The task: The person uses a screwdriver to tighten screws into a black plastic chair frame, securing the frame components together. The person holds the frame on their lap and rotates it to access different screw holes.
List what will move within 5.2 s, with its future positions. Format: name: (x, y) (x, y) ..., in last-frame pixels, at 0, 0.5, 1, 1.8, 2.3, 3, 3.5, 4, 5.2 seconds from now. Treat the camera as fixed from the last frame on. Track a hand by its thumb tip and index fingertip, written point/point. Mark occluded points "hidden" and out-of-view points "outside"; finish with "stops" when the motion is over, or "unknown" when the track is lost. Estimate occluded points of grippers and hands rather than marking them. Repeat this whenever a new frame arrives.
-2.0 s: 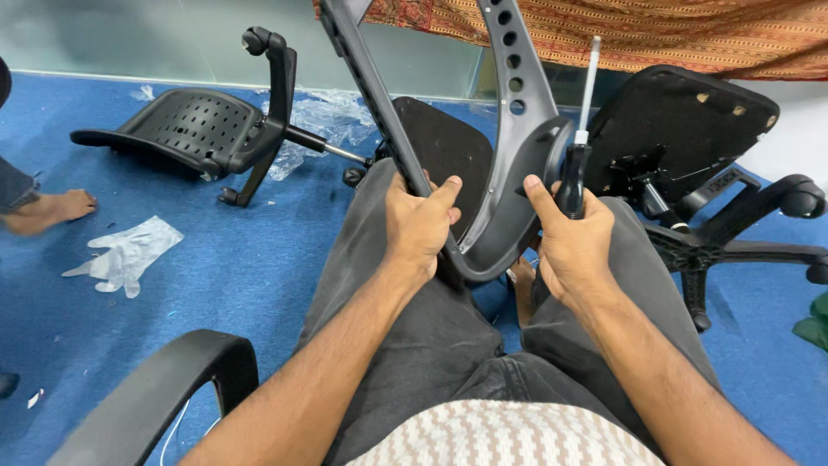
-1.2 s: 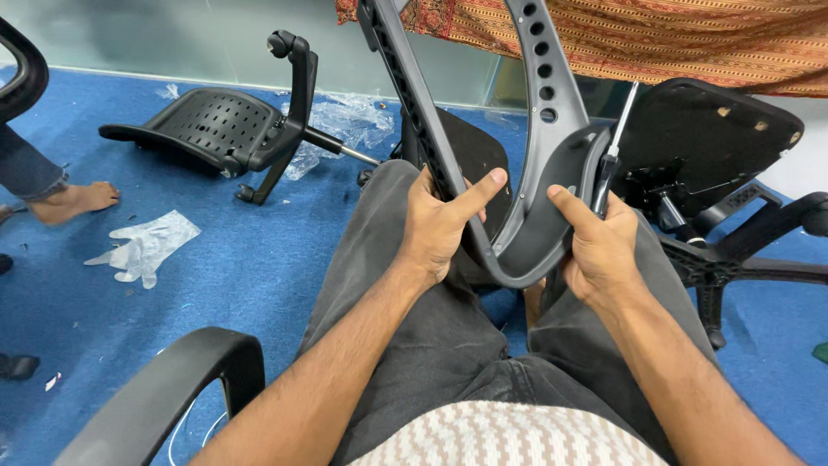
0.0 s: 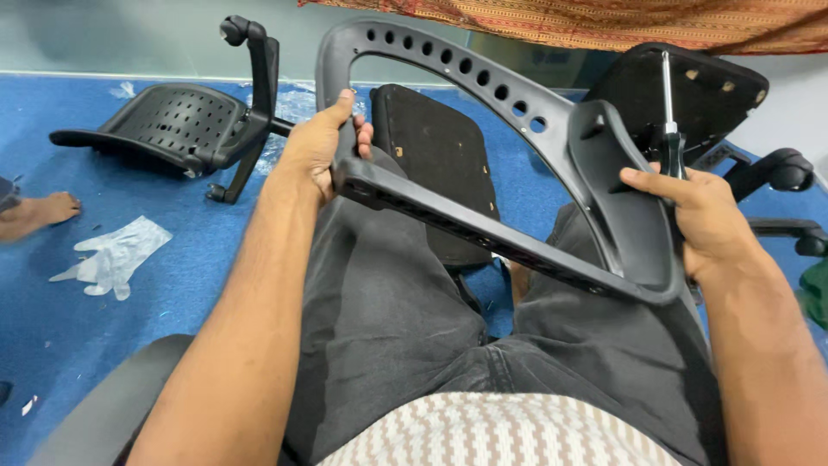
black plastic chair armrest frame: (517, 97) (470, 67) (478, 82) (486, 87) (491, 84) (482, 84) (487, 79) (480, 83) (485, 86)
black-handled screwdriver: (671, 140) (588, 146) (438, 219) (450, 229) (445, 232) (436, 231) (442, 244) (438, 237) (455, 235)
left hand: (348, 88)/(356, 117) (314, 91)/(329, 121) (325, 106)/(339, 137) (352, 117)/(364, 144) (358, 122)/(361, 145) (370, 125)/(362, 154) (357, 120)/(362, 145) (348, 116)/(353, 152) (358, 126)/(363, 155)
right hand: (634, 176)/(644, 180) (581, 169)/(581, 183) (458, 223)/(452, 244) (466, 226)/(470, 263) (458, 229)/(457, 256) (440, 243)/(452, 240) (470, 236)/(457, 271) (450, 256)/(465, 254) (467, 253)/(470, 233)

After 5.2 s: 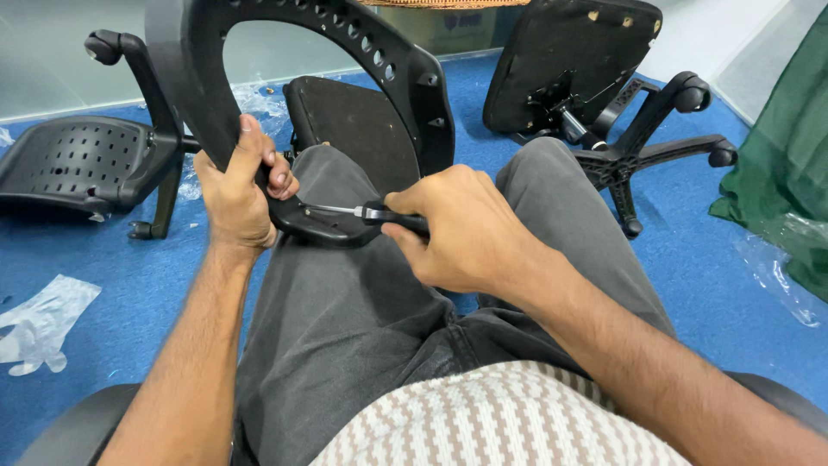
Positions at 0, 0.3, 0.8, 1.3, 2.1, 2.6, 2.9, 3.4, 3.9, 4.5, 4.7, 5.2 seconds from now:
black plastic chair armrest frame: (375, 54) (367, 50) (360, 48) (356, 49) (341, 45) (337, 50) (334, 49) (331, 50) (326, 49) (315, 52) (296, 42) (341, 48)
black-handled screwdriver: (375, 214) (376, 214) (377, 205) (375, 203) (376, 198) (373, 201) (375, 201) (375, 199) (374, 187) (376, 187) (370, 188) (393, 197)
left hand: (248, 118)/(264, 150) (235, 118)/(254, 153) (227, 116)/(247, 147) (227, 122)/(246, 150) (218, 123)/(241, 159) (219, 127)/(239, 154) (220, 127)/(237, 154) (219, 127)/(237, 157) (216, 127)/(234, 158) (236, 144)/(235, 159) (230, 151)/(229, 180) (277, 201)/(244, 191)
right hand: (390, 229)/(391, 208) (397, 232)/(391, 204) (402, 182)/(418, 217) (393, 205)/(393, 181) (413, 203)/(420, 148) (395, 210)/(401, 133) (415, 201)/(425, 153) (409, 216)/(414, 188) (426, 154)/(430, 168) (418, 190)/(428, 157) (400, 201)/(389, 160) (441, 204)/(437, 190)

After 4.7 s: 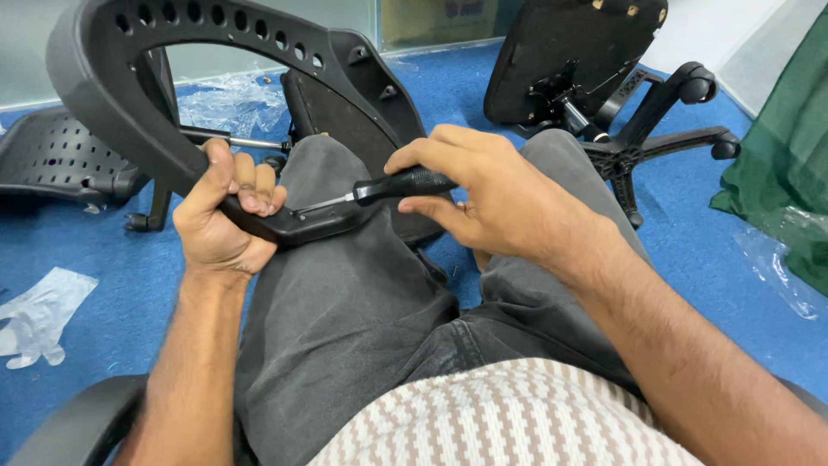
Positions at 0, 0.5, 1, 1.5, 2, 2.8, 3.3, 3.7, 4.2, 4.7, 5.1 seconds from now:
black plastic chair armrest frame: (292, 41) (339, 47) (334, 38) (310, 44) (252, 68) (355, 82) (383, 113) (377, 123) (365, 122) (392, 102) (326, 88)
black-handled screwdriver: (370, 190) (393, 199) (391, 218) (417, 199) (501, 155) (434, 167) (433, 200) (435, 201) (427, 215) (481, 130) (507, 75)
left hand: (227, 153)/(226, 182) (276, 203)/(242, 194) (270, 203)/(238, 191) (263, 202)/(232, 192) (236, 156)/(207, 160) (360, 113)/(343, 115) (359, 131)/(360, 137) (317, 128)/(325, 154) (341, 124)/(341, 129) (320, 39)/(355, 62) (298, 56)/(339, 89)
right hand: (401, 203)/(389, 161) (442, 205)/(438, 191) (412, 209)/(426, 229) (453, 171)/(451, 212) (523, 128)/(520, 157) (418, 119)/(416, 139) (419, 156)/(424, 163) (422, 166)/(436, 174) (414, 183)/(426, 186) (471, 74)/(479, 76) (475, 84)/(471, 78)

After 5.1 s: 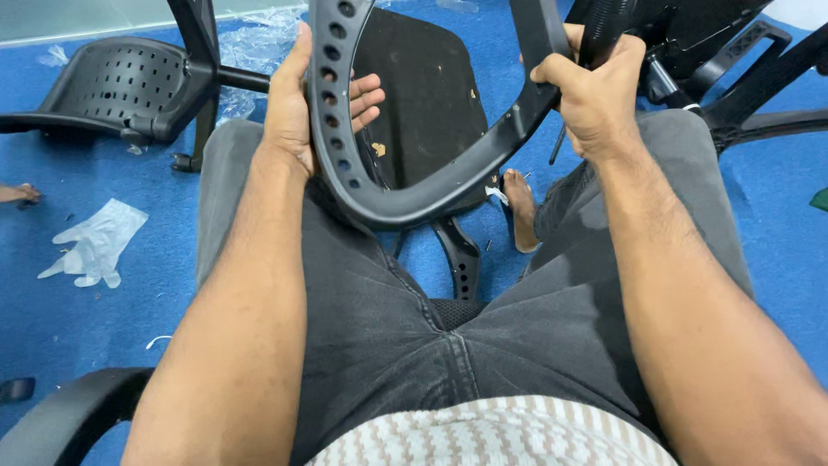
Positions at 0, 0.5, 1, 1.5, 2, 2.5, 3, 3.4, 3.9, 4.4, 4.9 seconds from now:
black plastic chair armrest frame: (334, 71) (336, 98) (338, 101) (345, 112) (353, 130) (334, 120) (328, 123) (328, 133) (329, 148) (330, 146) (326, 141)
black-handled screwdriver: (589, 58) (608, 54) (572, 69) (571, 63) (464, 109) (426, 120) (415, 122) (414, 130) (416, 139) (420, 135) (423, 144)
left hand: (295, 29)/(358, 63) (332, 37)/(350, 57) (344, 56)/(350, 68) (363, 67)/(356, 72) (366, 68)/(358, 73) (311, 44)/(309, 53) (307, 50)/(302, 55) (324, 55)/(315, 61) (340, 76)/(329, 82) (339, 73)/(326, 77) (326, 64)/(315, 69)
right hand: (539, 68)/(534, 59) (552, 87)/(546, 38) (536, 100)/(547, 100) (539, 67)/(538, 88) (473, 90)/(480, 82) (437, 100)/(442, 94) (428, 105)/(431, 98) (435, 132)/(434, 106) (440, 130)/(439, 115) (451, 111)/(461, 124) (461, 116)/(473, 124)

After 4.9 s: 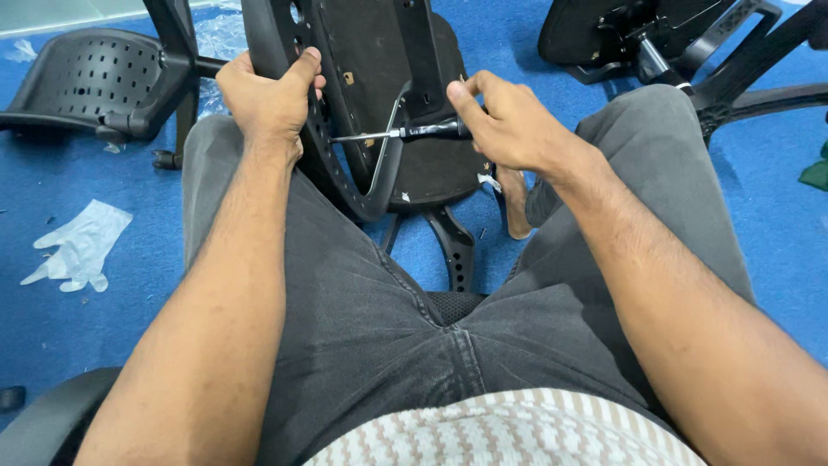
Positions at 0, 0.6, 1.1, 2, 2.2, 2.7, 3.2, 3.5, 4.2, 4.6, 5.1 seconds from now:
black plastic chair armrest frame: (317, 129) (317, 125) (315, 124) (339, 114) (347, 118) (347, 122) (344, 127) (346, 125) (339, 55) (311, 40) (385, 116)
black-handled screwdriver: (417, 131) (412, 116) (414, 126) (437, 21) (439, 25) (442, 36) (442, 49) (445, 64) (446, 41) outside (474, 48)
left hand: (315, 49)/(303, 54) (312, 46)/(304, 51) (308, 45)/(301, 50) (333, 50)/(333, 50) (347, 56)/(347, 59) (351, 59)/(349, 61) (363, 75)/(351, 66) (364, 82)/(350, 66) (356, 70)/(344, 45) outside (366, 45)/(345, 41)
right hand: (454, 101)/(467, 109) (449, 85)/(453, 87) (458, 90)/(489, 121) (483, 7)/(482, 34) (482, 9)/(484, 34) (483, 28)/(487, 29) (467, 72)/(458, 32) (469, 74)/(478, 68) (469, 49)/(473, 32) outside (461, 73)/(480, 7)

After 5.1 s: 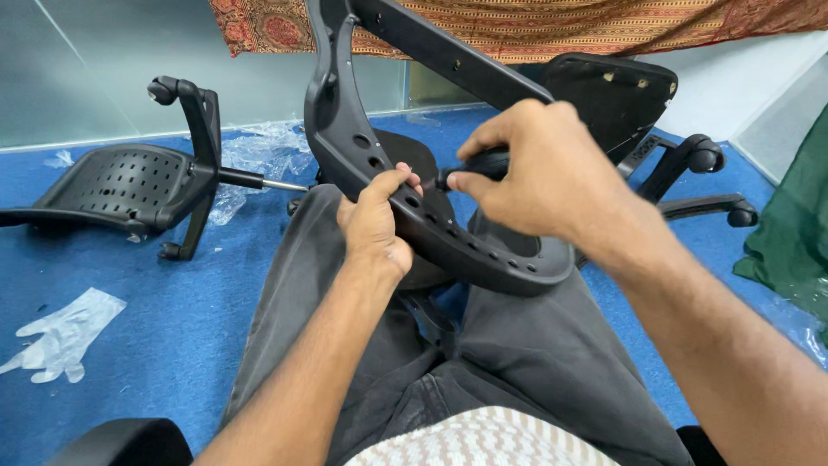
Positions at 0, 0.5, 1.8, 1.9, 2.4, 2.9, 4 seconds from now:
black plastic chair armrest frame: (408, 207) (385, 222) (409, 206) (402, 220) (362, 257) (376, 280) (379, 288)
black-handled screwdriver: (466, 171) (470, 200) (490, 233) (487, 244) (395, 250) (414, 194) (358, 220)
left hand: (400, 167)/(385, 164) (387, 192)/(368, 176) (340, 193)/(349, 169) (344, 128)/(363, 135) (313, 160)/(306, 165) (281, 261)/(286, 207) (323, 262)/(325, 219)
right hand: (459, 182)/(468, 153) (481, 181)/(496, 156) (381, 289)/(390, 218) (382, 311)/(392, 243) (391, 316)/(381, 233) (400, 216)/(399, 188) (368, 196)/(387, 187)

